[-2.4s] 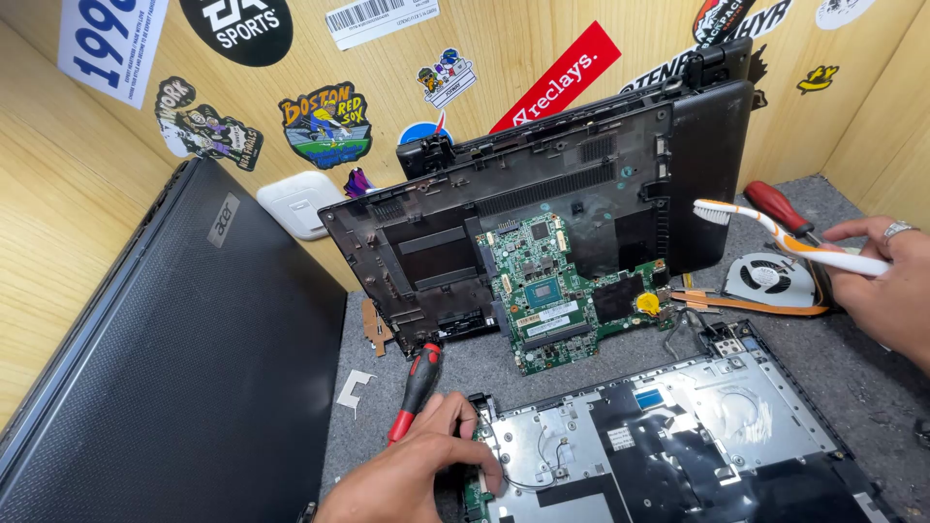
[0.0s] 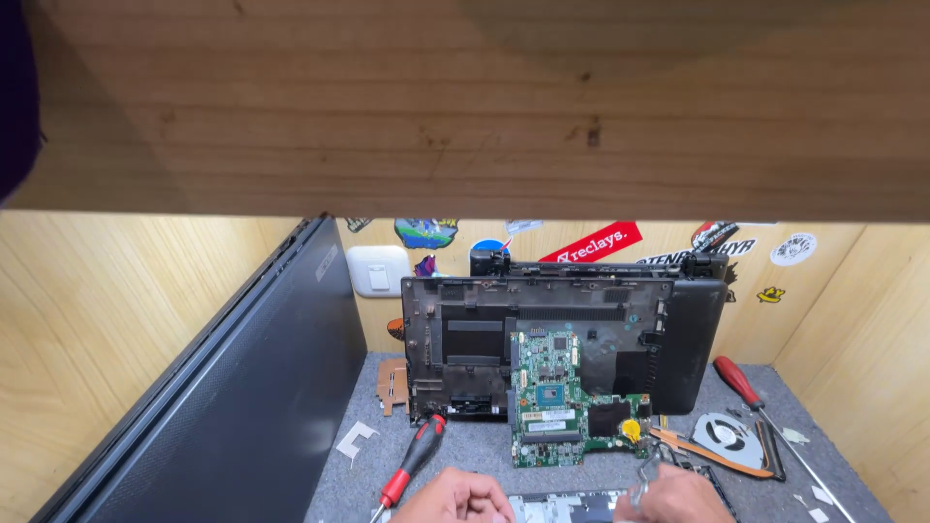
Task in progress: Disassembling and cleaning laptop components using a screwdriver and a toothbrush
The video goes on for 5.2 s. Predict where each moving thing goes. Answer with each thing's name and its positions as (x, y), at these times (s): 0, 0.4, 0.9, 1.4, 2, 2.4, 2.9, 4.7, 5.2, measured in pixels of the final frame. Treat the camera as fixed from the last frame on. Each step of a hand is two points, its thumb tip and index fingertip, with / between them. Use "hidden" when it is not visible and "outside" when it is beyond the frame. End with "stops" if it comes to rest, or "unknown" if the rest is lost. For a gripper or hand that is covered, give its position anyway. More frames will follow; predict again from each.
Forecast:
left hand: (509, 519)/outside outside outside outside outside outside outside outside outside
right hand: (621, 497)/(659, 513) outside (613, 522)/outside outside outside outside outside unknown

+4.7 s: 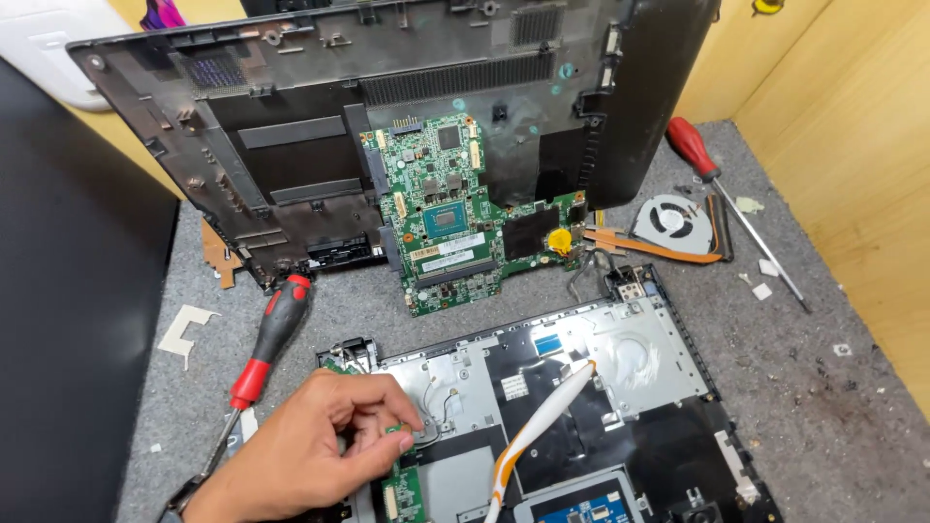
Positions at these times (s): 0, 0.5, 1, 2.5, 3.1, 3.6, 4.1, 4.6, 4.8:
orange and white toothbrush: (514, 450) (514, 450) (514, 450) (491, 462) (487, 451) (502, 402) (486, 432) (501, 410) (483, 467)
small green circuit board: (404, 487) (410, 489) (400, 496) (401, 500) (404, 497) (409, 505) (408, 497) stops

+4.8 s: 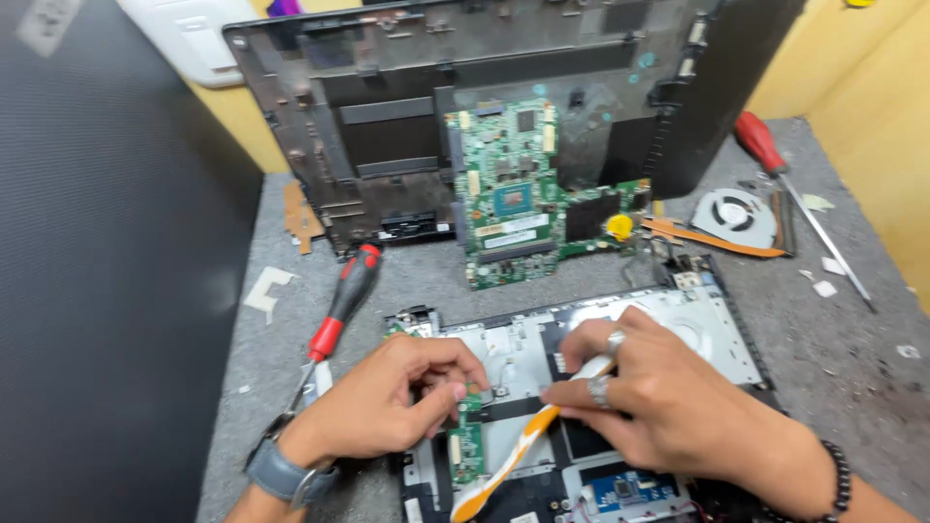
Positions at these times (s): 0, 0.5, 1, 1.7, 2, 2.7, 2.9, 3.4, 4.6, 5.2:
orange and white toothbrush: (535, 427) (569, 367) (582, 460) (618, 364) (587, 365) (574, 355) (622, 344) (635, 375) (716, 382) (639, 461)
small green circuit board: (466, 443) (473, 441) (483, 416) (496, 404) (496, 390) (498, 394) (503, 395) (497, 417) stops
left hand: (464, 384)/(483, 396) (465, 384)/(479, 394) (465, 362)/(483, 364) (445, 370)/(474, 378) (473, 398)/(487, 371) (475, 391)/(498, 375) (479, 392)/(497, 377) (470, 398)/(500, 387) (460, 398)/(497, 386) (461, 397)/(498, 385)
right hand: (564, 410)/(537, 397) (595, 358)/(578, 343) outside/(557, 442) (627, 378)/(621, 361) (615, 353)/(621, 342) (596, 350)/(607, 332) (640, 336)/(647, 322) (648, 369)/(660, 352) (723, 373)/(748, 360) (635, 448)/(656, 431)

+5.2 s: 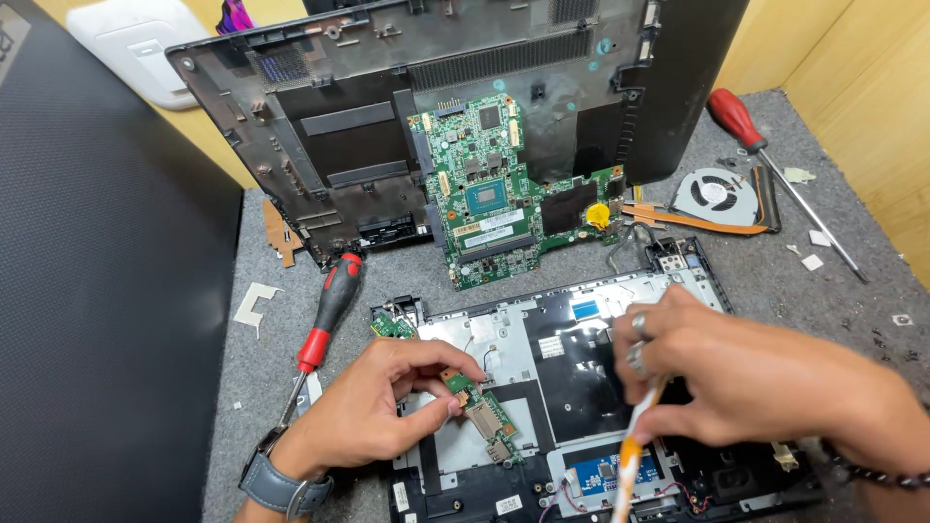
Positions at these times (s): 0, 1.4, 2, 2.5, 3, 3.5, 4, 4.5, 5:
orange and white toothbrush: (631, 450) (534, 464) (501, 427) (642, 369) (735, 366) (705, 369) (810, 314) (796, 270) (747, 256)
right hand: (627, 438)/(648, 420) (534, 476)/(565, 443) (511, 431)/(550, 411) (656, 362)/(669, 343) (742, 351)/(761, 328) (706, 358)/(723, 340) (826, 311)/(843, 292) (819, 266)/(841, 255) (782, 252)/(807, 241)

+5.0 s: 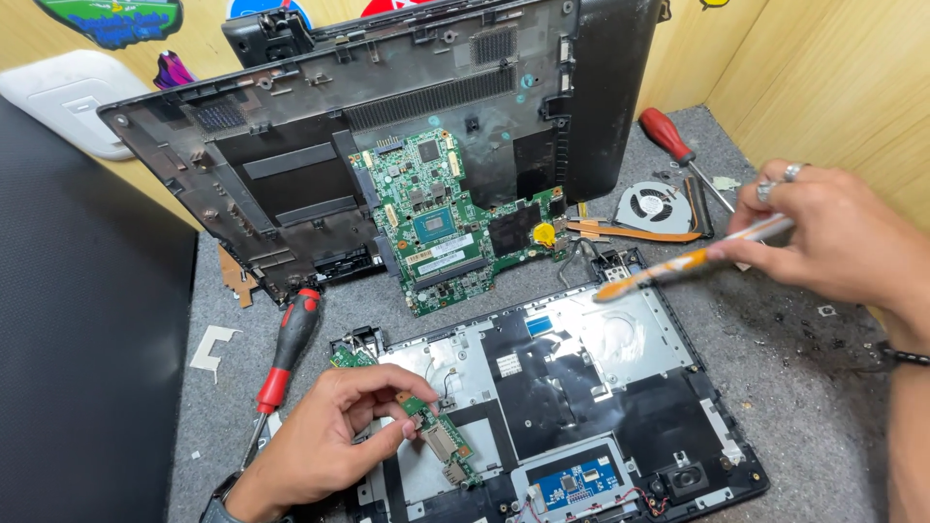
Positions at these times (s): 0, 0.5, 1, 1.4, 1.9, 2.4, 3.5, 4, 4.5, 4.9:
orange and white toothbrush: (689, 260) (621, 278) (668, 254) (591, 282) (740, 270) (781, 304) (765, 321) (791, 370) (799, 385) (791, 380)
right hand: (718, 254)/(739, 243) (645, 272)/(661, 256) (698, 253)/(717, 240) (601, 285)/(614, 273) (757, 268)/(798, 255) (798, 301)/(833, 280) (770, 315)/(771, 288) (794, 361)/(791, 341) (788, 375)/(786, 346) (784, 367)/(790, 337)

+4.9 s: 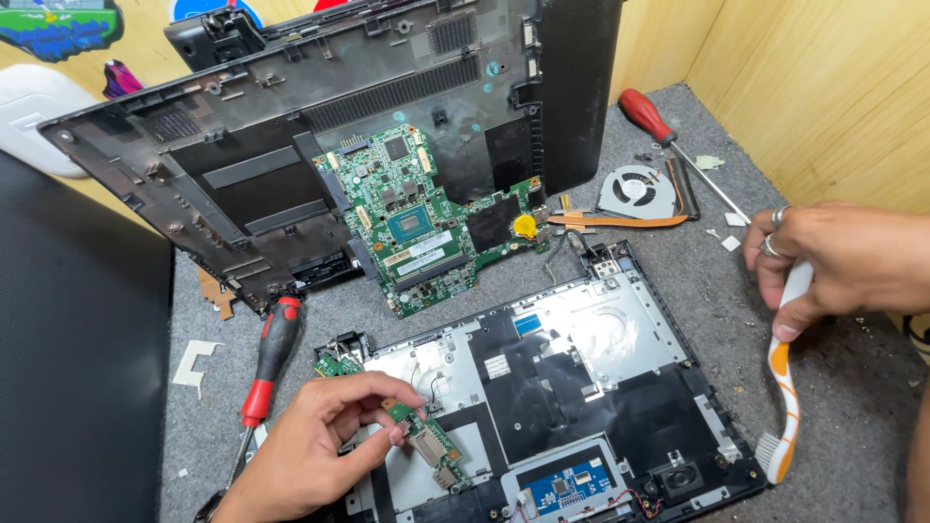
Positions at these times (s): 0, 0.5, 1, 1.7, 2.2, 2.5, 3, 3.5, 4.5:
orange and white toothbrush: (782, 359) (775, 367) (724, 351) (696, 323) stops
small green circuit board: (429, 446) (420, 442) (310, 428) (388, 433) (370, 403) (348, 432) (335, 447) (360, 449) (360, 454)
left hand: (397, 426)/(423, 409) (392, 421)/(406, 395) (283, 372)/(309, 384) (379, 401)/(359, 412) (346, 374)/(356, 384) (282, 354)/(319, 325) (258, 349)/(291, 337) (249, 349)/(277, 343) (266, 351)/(292, 342)
right hand: (782, 343)/(787, 312) (789, 328)/(752, 284) (714, 267)/(691, 237) (680, 271)/(664, 234) (407, 443)/(392, 381) (358, 443)/(384, 437) (291, 401)/(285, 423) (326, 433)/(309, 379) (355, 488)/(360, 447)

